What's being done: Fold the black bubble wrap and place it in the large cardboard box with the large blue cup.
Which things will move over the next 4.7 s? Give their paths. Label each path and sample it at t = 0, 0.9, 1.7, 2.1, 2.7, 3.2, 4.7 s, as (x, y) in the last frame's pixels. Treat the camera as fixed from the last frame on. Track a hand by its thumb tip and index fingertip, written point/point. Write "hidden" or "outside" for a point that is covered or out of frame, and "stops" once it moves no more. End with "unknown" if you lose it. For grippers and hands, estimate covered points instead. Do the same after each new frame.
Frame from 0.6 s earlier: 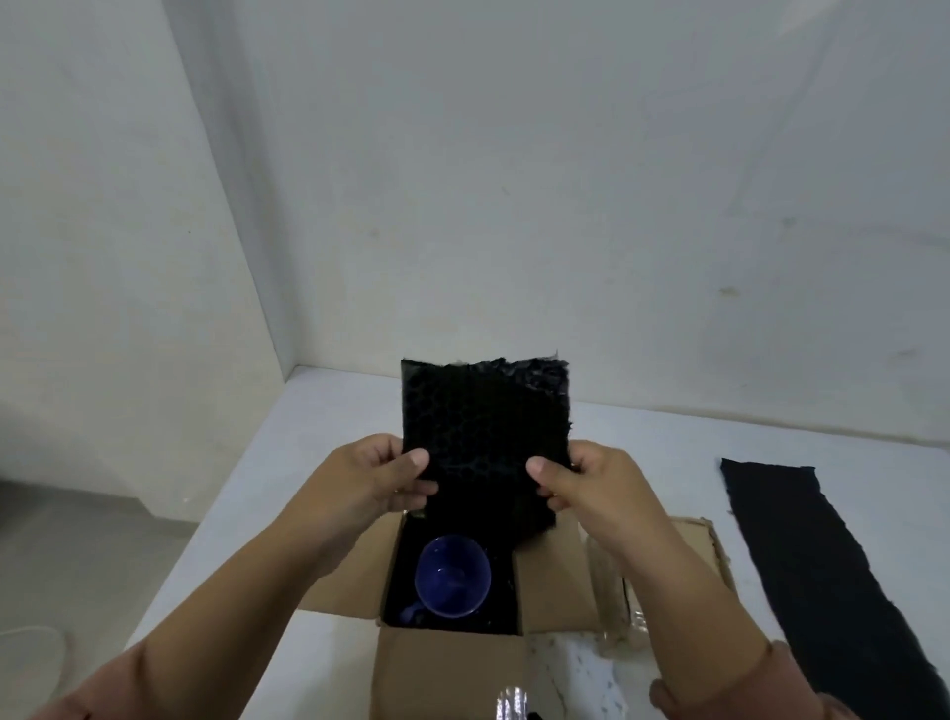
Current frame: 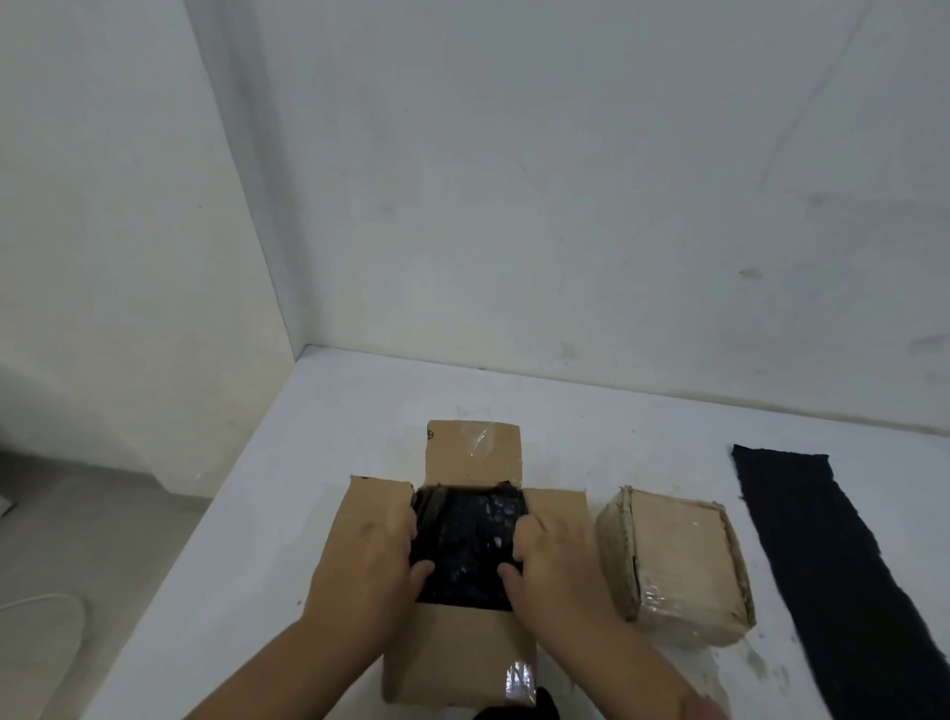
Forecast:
black bubble wrap sheet: (468, 545) (467, 549) (491, 558) (491, 558) (491, 558) (491, 558) hidden
black bubble wrap sheet: (834, 579) (834, 579) (905, 615) (941, 621) outside (698, 391) (474, 543)
left hand: (436, 550)/(413, 535) (422, 559)/(444, 503) (824, 619)/(830, 624) (882, 561)/(873, 555) (836, 431)/(845, 409) (597, 401)/(574, 347) (418, 556)/(444, 501)
right hand: (497, 557)/(515, 558) (485, 582)/(479, 509) (854, 641)/(847, 602) (902, 605)/(904, 580) (942, 429)/outside (759, 289)/(766, 289) (513, 558)/(500, 490)

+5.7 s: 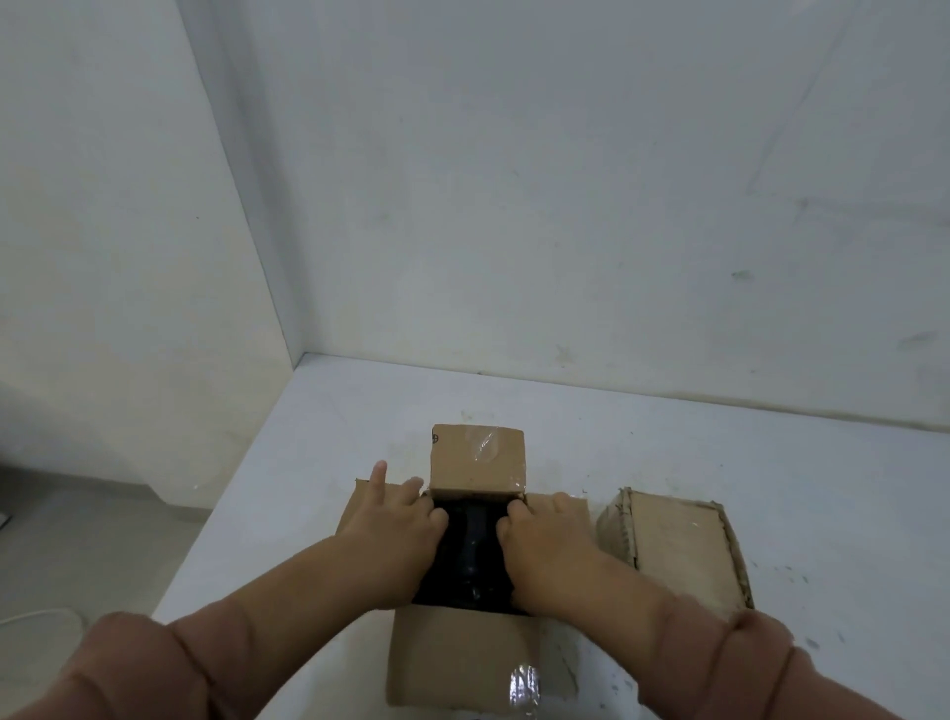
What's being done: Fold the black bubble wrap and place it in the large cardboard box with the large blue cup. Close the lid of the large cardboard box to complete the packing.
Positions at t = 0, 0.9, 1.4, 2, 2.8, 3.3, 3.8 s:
large cardboard box with flaps: (468, 613) (468, 613) (467, 608) (471, 587) (478, 554) stops
left hand: (410, 559)/(428, 513) (455, 588)/(473, 495) (370, 535)/(358, 522) (389, 633)/(430, 564) (414, 555)/(432, 510) (410, 560)/(444, 520) (468, 548)/(445, 529)
right hand: (514, 575)/(509, 528) (496, 569)/(477, 495) (560, 554)/(579, 495) (549, 628)/(513, 567) (509, 464)/(547, 412) (503, 556)/(494, 547) (476, 553)/(497, 532)

